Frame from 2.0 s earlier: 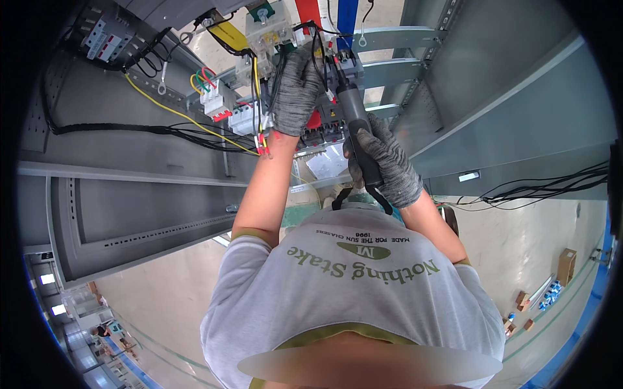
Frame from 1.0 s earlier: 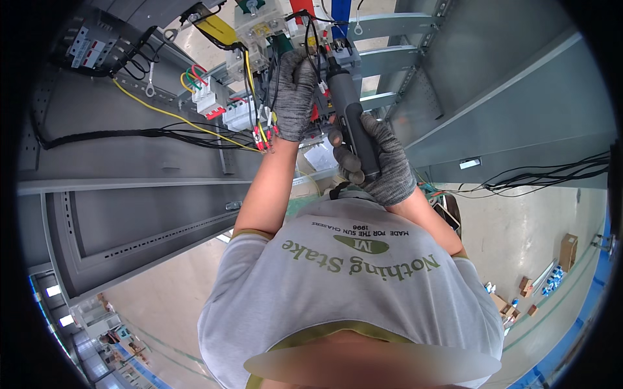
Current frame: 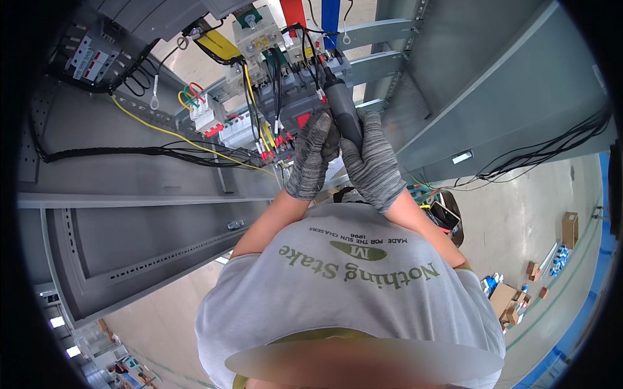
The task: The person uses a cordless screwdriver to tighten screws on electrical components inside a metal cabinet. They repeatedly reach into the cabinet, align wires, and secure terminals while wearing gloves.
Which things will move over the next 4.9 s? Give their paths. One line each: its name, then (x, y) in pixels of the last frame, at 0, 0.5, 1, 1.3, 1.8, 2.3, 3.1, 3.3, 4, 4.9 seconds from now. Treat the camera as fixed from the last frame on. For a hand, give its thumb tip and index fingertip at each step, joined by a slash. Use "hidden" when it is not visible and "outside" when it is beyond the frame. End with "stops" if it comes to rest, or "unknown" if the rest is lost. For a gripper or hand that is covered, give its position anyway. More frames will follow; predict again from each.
grey cordless screwdriver: (344, 115) (350, 124) (345, 120) (342, 122) (348, 122) (351, 120) (356, 130) (364, 143) (379, 122) (397, 119)
left hand: (328, 118)/(336, 114) (338, 106)/(356, 113) (335, 107)/(354, 113) (323, 107)/(346, 108) (295, 73)/(302, 56) (299, 70)/(304, 46) (303, 71)/(305, 62) (314, 78)/(313, 70) (349, 150)/(346, 142) (352, 126)/(339, 120)
right hand: (349, 138)/(358, 115) (376, 135)/(341, 142) (364, 131)/(338, 138) (360, 132)/(332, 139) (364, 130)/(334, 134) (367, 126)/(337, 132) (372, 135)/(350, 142) (382, 152)/(358, 148) (354, 147)/(364, 126) (378, 134)/(379, 124)

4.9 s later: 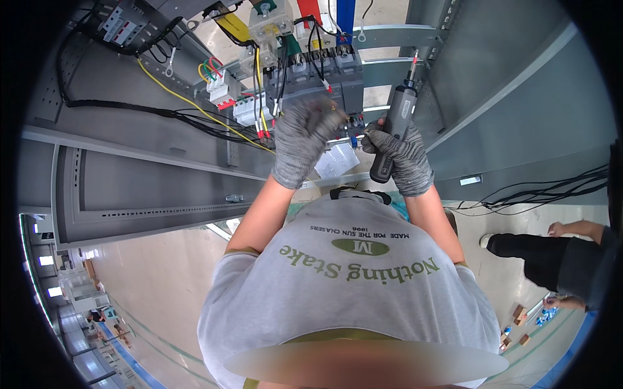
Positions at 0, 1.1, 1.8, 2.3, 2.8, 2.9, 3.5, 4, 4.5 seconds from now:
grey cordless screwdriver: (397, 122) (395, 105) (393, 94) (405, 97) (410, 91) (405, 89) (406, 88) (350, 69) (348, 66)
black wire with red ring terminal: (319, 68) (320, 67) (326, 78) (337, 63) (353, 53) (353, 54) (355, 54) hidden hidden
left hand: (347, 120)/(336, 111) (322, 86)/(311, 87) (333, 81)/(338, 86) (355, 83)/(356, 82) (370, 74)/(361, 77) (369, 76)/(361, 77) (369, 80)/(363, 78) (312, 21)/(304, 6) (298, 28)/(299, 27)
right hand: (373, 133)/(378, 124) (365, 117)/(377, 103) (359, 106)/(371, 89) (373, 103)/(386, 89) (371, 92)/(390, 81) (367, 90)/(388, 76) (370, 88)/(388, 82) (319, 86)/(350, 55) (317, 79)/(345, 61)

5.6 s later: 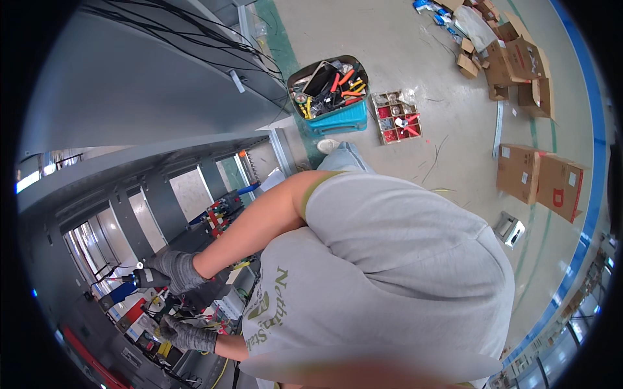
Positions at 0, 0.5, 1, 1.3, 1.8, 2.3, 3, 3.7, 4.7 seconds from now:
grey cordless screwdriver: (153, 277) (137, 238) (137, 230) (151, 239) (151, 243) (150, 240) (144, 237) (139, 230) (189, 254)
black wire with red ring terminal: hidden hidden (141, 269) (148, 272) (150, 277) (151, 275) (153, 277) hidden hidden
black wire with red ring terminal: hidden hidden (152, 285) (160, 280) (162, 282) (166, 280) hidden hidden hidden
left hand: (161, 314)/(158, 317) (182, 295)/(174, 297) (160, 282)/(163, 279) (156, 278)/(155, 274) (160, 272)/(158, 272) (161, 267)/(160, 266) (147, 283)/(141, 279) (153, 268)/(148, 265) (139, 276)/(136, 277)
right hand: (173, 289)/(153, 271) (153, 262)/(142, 250) (150, 246)/(140, 237) (163, 258)/(155, 247) (166, 262)/(155, 253) (164, 260)/(153, 250) (158, 259)/(147, 247) (154, 255)/(141, 241) (188, 268)/(175, 245)

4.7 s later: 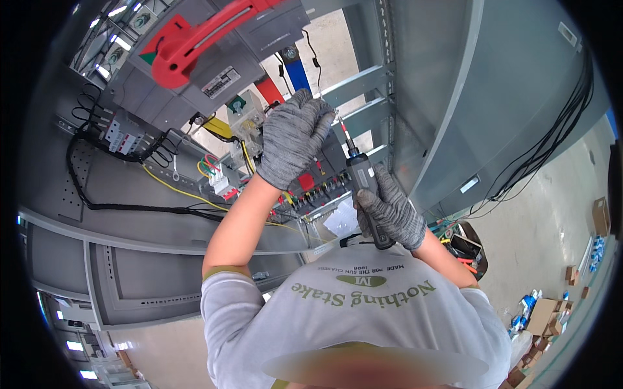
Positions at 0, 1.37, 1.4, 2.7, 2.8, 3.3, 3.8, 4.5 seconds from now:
grey cordless screwdriver: (366, 190) (361, 186) (360, 185) (330, 195) (327, 193) (318, 191) (316, 190) (322, 186)
left hand: (329, 116)/(325, 110) (319, 117)/(318, 111) (319, 117)/(318, 111) (290, 131)/(287, 116) (290, 128)/(286, 114) (282, 123)/(288, 109) (287, 120)/(283, 109) (288, 119)/(289, 102)
right hand: (359, 194)/(364, 165) (353, 194)/(355, 161) (352, 194)/(354, 161) (323, 181)/(316, 182) (318, 178)/(314, 182) (311, 172)/(303, 171) (308, 171)/(302, 172) (322, 185)/(308, 162)

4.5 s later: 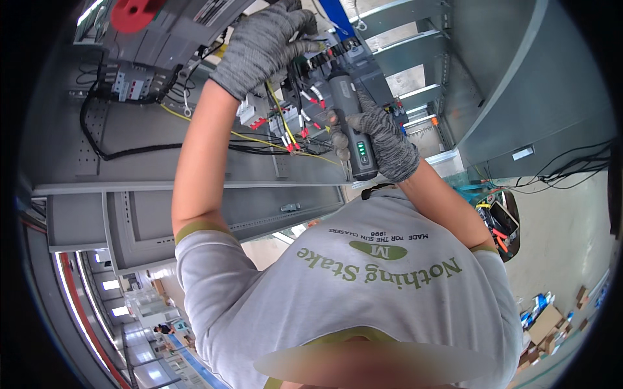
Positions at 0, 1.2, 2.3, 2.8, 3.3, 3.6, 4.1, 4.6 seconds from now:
grey cordless screwdriver: (351, 122) (353, 116) (359, 112) (370, 117) (398, 166) (398, 180) (433, 158) (422, 192)
small silver screw: hidden hidden hidden hidden hidden hidden (359, 136) (387, 122)
left hand: (312, 42)/(314, 23) (333, 25)/(338, 21) (322, 16)/(319, 16) (326, 22)/(330, 17) (336, 16)/(332, 5) (331, 5)/(319, 1) (340, 120)/(358, 106) (382, 115)/(386, 87)
right hand: (350, 120)/(338, 91) (347, 114)/(343, 104) (349, 115)/(348, 94) (348, 116)/(354, 81) (386, 172)/(381, 142) (388, 198)/(380, 168) (415, 178)/(428, 137) (415, 212)/(426, 183)

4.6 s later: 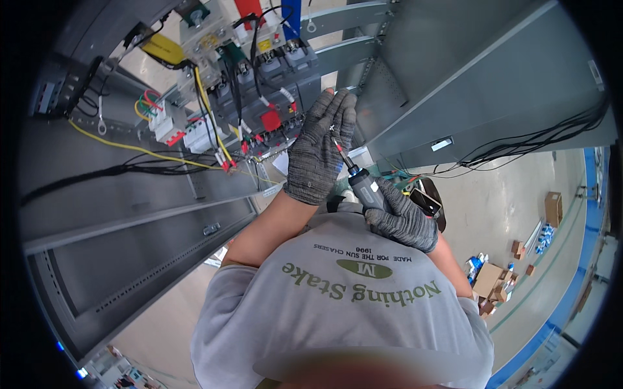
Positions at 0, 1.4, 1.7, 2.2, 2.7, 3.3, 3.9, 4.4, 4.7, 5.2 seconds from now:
grey cordless screwdriver: (370, 194) (368, 179) (368, 181) (368, 177) (378, 183) (384, 178) (373, 184) (373, 179) (380, 181) (367, 189)
black wire with red ring terminal: (274, 87) (274, 87) (274, 87) (274, 87) (274, 87) (274, 87) (274, 87) (274, 87) (274, 87) (286, 79)
small silver screw: (332, 128) (345, 104) (343, 105) (349, 98) (345, 101) (357, 120) (346, 129) (348, 120) (350, 103) (317, 111)
left hand: (328, 121)/(330, 92) (340, 98)/(336, 67) (339, 99)/(334, 66) (347, 103)/(339, 67) (346, 107)/(349, 54) (371, 117)/(384, 84) (357, 122)/(361, 78) (350, 112)/(363, 91) (324, 138)/(327, 121) (297, 97)/(301, 87)
right hand: (369, 215)/(369, 185) (366, 199)/(364, 168) (367, 199)/(362, 177) (363, 194)/(363, 160) (374, 200)/(376, 160) (379, 197)/(382, 162) (351, 160)/(350, 111) (356, 148)/(346, 112) (361, 140)/(350, 104) (340, 148)/(321, 114)

